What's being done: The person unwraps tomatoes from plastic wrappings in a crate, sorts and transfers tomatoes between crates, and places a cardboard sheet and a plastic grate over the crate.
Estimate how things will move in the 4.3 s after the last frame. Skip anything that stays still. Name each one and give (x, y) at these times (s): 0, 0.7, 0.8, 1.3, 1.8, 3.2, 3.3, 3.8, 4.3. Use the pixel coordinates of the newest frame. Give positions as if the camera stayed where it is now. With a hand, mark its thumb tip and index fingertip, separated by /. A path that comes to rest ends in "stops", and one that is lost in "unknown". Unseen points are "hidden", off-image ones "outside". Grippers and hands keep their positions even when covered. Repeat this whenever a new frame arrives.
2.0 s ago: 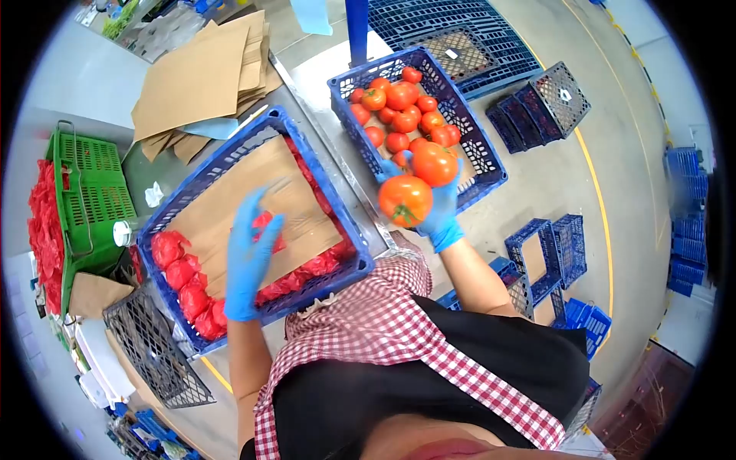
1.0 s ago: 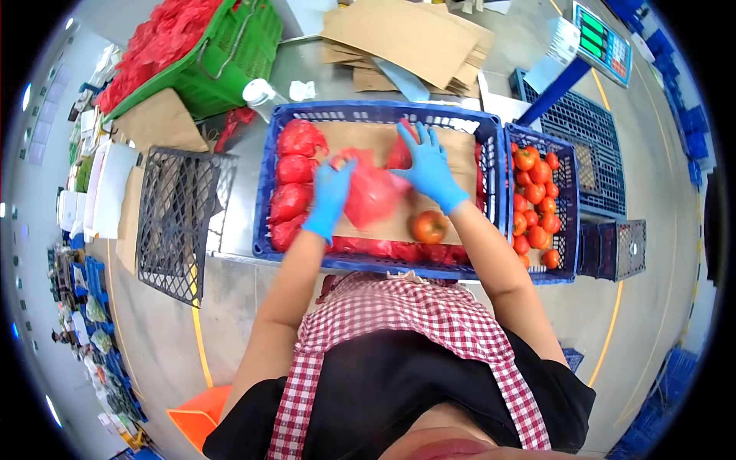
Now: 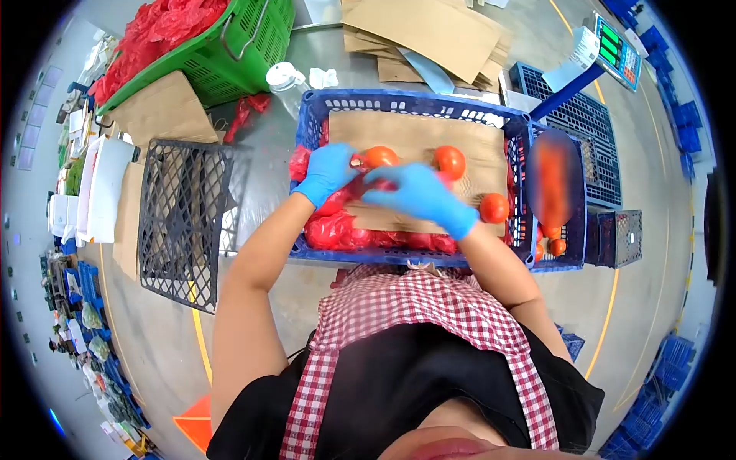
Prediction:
bunch of red plastic wrappers: (316, 170) (291, 216) (293, 212) (340, 189) outside hidden hidden hidden hidden
red tomato: hidden (376, 196) (376, 196) (376, 196) (376, 196) (475, 187) (515, 201) hidden hidden
orange-red tomato: hidden hidden hidden (434, 158) (434, 158) (474, 155) (511, 156) hidden hidden
red tomato: hidden hidden hidden hidden (328, 223) (405, 202) (389, 201) (446, 205) (577, 244)
red tomato: hidden hidden hidden hidden hidden hidden hidden (441, 165) (573, 219)
left hand: (360, 169)/(354, 158) (337, 239)/(335, 223) (338, 224)/(336, 215) (329, 147)/(361, 131) outside (398, 218)/(403, 186) (388, 218)/(380, 186) (451, 175)/(427, 150) (587, 215)/(579, 193)
right hand: (372, 195)/(374, 174) (432, 159)/(432, 158) (463, 158)/(465, 155) (341, 171)/(338, 148) (388, 135)/(402, 101) (502, 156)/(476, 152) (542, 166)/(515, 164) (562, 237)/(571, 240) (587, 227)/(570, 211)

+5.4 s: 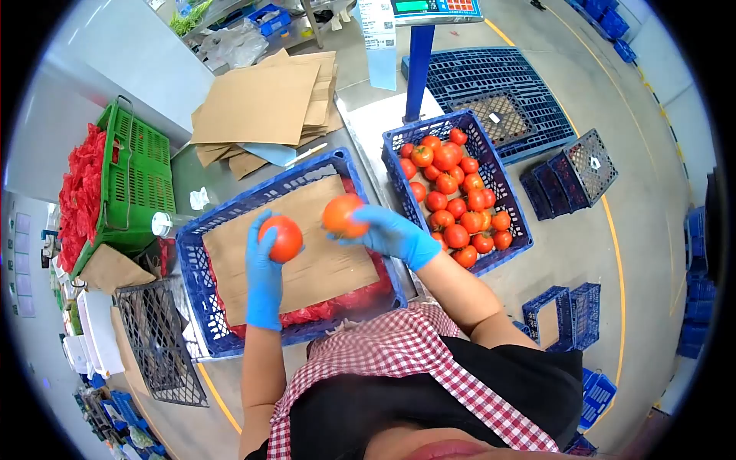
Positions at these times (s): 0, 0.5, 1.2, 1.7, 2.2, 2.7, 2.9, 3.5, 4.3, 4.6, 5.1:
brown cardboard sheet: (292, 255) (292, 255) (292, 255) (292, 255) (292, 255) (288, 253) (257, 259) (258, 112) stops
large red tomato: hidden hidden hidden hidden hidden hidden hidden (235, 289) (256, 280) (254, 274) (283, 272)
bunch of red plastic wrappers: hidden hidden hidden hidden hidden hidden hidden hidden hidden (240, 273) (238, 289)
tomato with green stem: (344, 216) (466, 202) hidden hidden hidden hidden hidden hidden hidden hidden hidden
red tomato: (279, 238) (445, 214) hidden hidden hidden hidden hidden hidden hidden hidden hidden
left hand: (273, 231)/(271, 214) (333, 246)/(327, 227) (290, 312)/(281, 301) (291, 310)/(286, 304) (261, 296)/(233, 287) (231, 302)/(214, 289) (187, 314)/(189, 304) (172, 221)/(158, 209) (283, 289)/(261, 254) (239, 271)/(249, 258) (229, 286)/(235, 264)
right hand: (352, 211)/(329, 206) (487, 201)/(455, 188) (461, 157)/(467, 153) (429, 202)/(439, 191) (421, 188)/(421, 180) (344, 263)/(339, 235) (325, 272)/(322, 231) (302, 99)/(313, 93) (276, 275)/(275, 249) (269, 252)/(257, 261) (299, 257)/(278, 253)

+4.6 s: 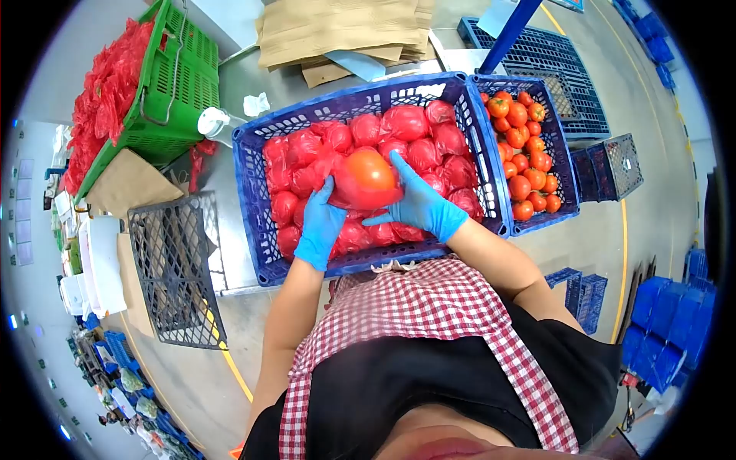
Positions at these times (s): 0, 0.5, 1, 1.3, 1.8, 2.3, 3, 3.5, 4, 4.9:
large red tomato: (368, 177) (427, 174) (539, 159) (512, 142) (502, 129) stops
large orange-red tomato: (405, 123) (405, 123) (405, 123) (405, 123) (405, 123) (406, 122) (408, 121) (431, 113) hidden hidden
bunch of red plastic wrappers: (333, 178) (359, 190) (348, 196) (361, 197) (325, 201) hidden hidden hidden hidden (319, 154)
left hand: (329, 177)/(338, 165) (353, 182)/(354, 158) (338, 214)/(339, 192) (377, 216)/(355, 213) (329, 179)/(338, 149) (380, 186)/(364, 148) (369, 139)/(355, 111) (370, 156)/(366, 121) (380, 156)/(377, 121) (316, 141)/(310, 130)
right hand: (398, 152)/(363, 164) (449, 161)/(408, 155) (552, 151)/(537, 145) (519, 141)/(516, 142) (474, 130)/(469, 111) (389, 141)/(396, 113) (413, 109)/(418, 97) (449, 102)/(428, 105) (556, 184)/(546, 182) (417, 170)/(421, 156)

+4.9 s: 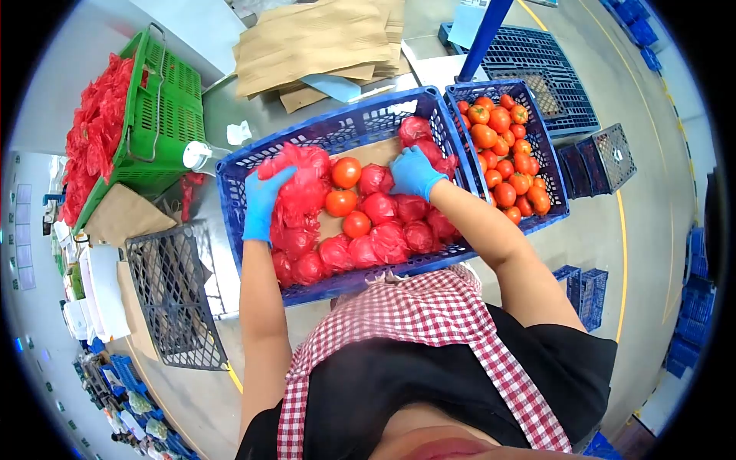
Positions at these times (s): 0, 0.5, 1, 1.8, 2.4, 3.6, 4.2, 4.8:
bunch of red plastic wrappers: (297, 182) (322, 173) (343, 166) (269, 222) hidden (319, 244) (360, 248) (279, 232)
left hand: (292, 169)/(286, 159) (376, 184)/(374, 169) (331, 153)/(333, 148) (299, 198)/(300, 189) (316, 168)/(321, 145) (373, 245)/(364, 239) (386, 229)/(378, 193) (275, 208)/(281, 193)
right hand: (395, 188)/(399, 173) (405, 125)/(399, 121) (411, 153)/(412, 149) (369, 222)/(356, 188) (388, 151)/(387, 150) (392, 208)/(389, 201) (393, 169)/(394, 160) (420, 199)/(421, 200)

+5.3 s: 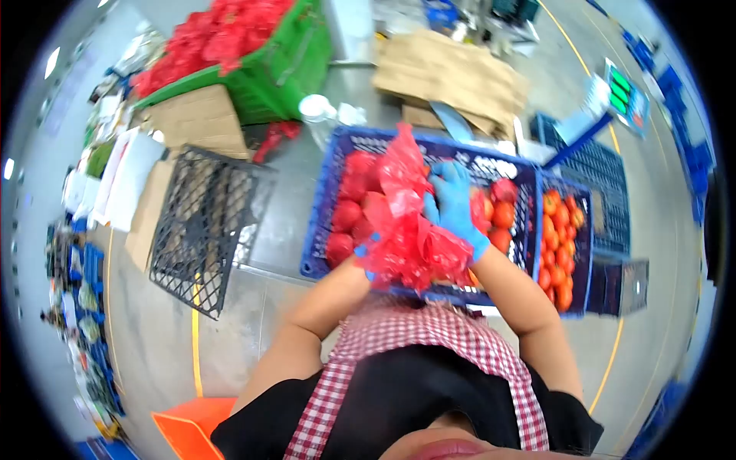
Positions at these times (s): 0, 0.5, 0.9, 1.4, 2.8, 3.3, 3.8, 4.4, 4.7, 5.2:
bunch of red plastic wrappers: (408, 224) (246, 4) (268, 7) (248, 19) hidden hidden hidden hidden hidden hidden
orange-red tomato: (448, 224) (448, 224) (448, 224) (448, 224) (460, 216) (587, 227) hidden hidden hidden hidden
left hand: (467, 235)/(475, 216) outside (273, 14)/(270, 8) (236, 23)/(243, 13) (468, 221)/(456, 215) (595, 249)/(588, 224) (481, 231)/(467, 198) (450, 213)/(450, 184) (475, 246)/(469, 224) (466, 259)/(453, 231)
right hand: (422, 192)/(428, 184) (459, 185)/(468, 164) (500, 230)/(511, 218) (466, 263)/(467, 230) (579, 256)/(577, 253) (594, 234)/(580, 219) (576, 213)/(569, 210) (500, 237)/(494, 222) (491, 237)/(490, 220) (516, 252)/(505, 224)

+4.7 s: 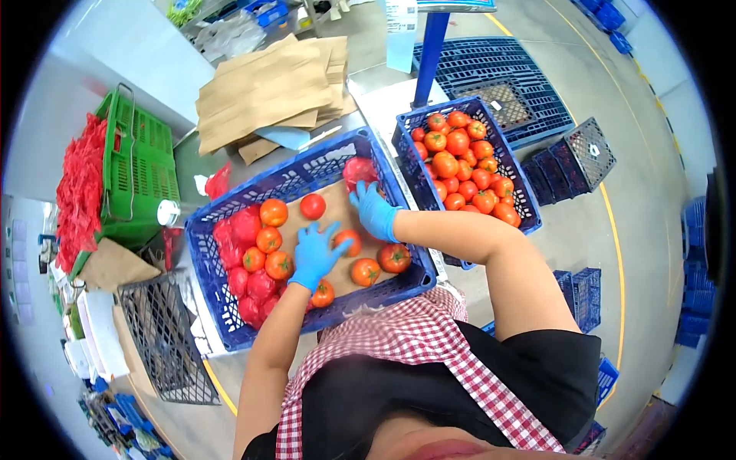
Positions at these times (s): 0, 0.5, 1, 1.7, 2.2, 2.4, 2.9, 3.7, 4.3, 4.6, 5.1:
orange-red tomato: (322, 293) (322, 293) (322, 293) (322, 293) (322, 293) (322, 293) (322, 293) (322, 293) (339, 277) (341, 259) (487, 180)
tomato with green stem: (366, 271) (366, 271) (366, 271) (366, 271) (366, 271) (366, 271) (360, 274) (342, 241) hidden hidden hidden
red tomato with stem: (394, 256) (394, 256) (394, 256) (394, 256) (394, 256) (394, 256) (398, 256) (380, 271) hidden hidden hidden
orange-red tomato: (347, 243) (347, 241) (347, 240) (391, 200) (471, 197) hidden hidden hidden hidden hidden hidden
orange-red tomato: (278, 264) (278, 264) (278, 264) (278, 264) (294, 265) (300, 265) (316, 265) (326, 254) (333, 245) (333, 222) (485, 159)
left hand: (349, 245)/(336, 227) (351, 260)/(328, 240) (360, 249)/(340, 235) (392, 192)/(401, 179) (332, 259)/(307, 230) (308, 277)/(284, 251) (329, 281)/(305, 249) (342, 260)/(328, 235) (345, 255)/(328, 231) (341, 231)/(327, 218) (427, 186)/(416, 158)
right hand: (369, 223)/(360, 205) (363, 247)/(348, 219) (487, 212)/(486, 211) (485, 189)/(462, 175) (480, 196)/(477, 186) (462, 179)/(458, 167) (373, 280)/(351, 257) (365, 265)/(341, 226) (427, 149)/(429, 135) (445, 179)/(446, 169) (495, 160)/(484, 153)

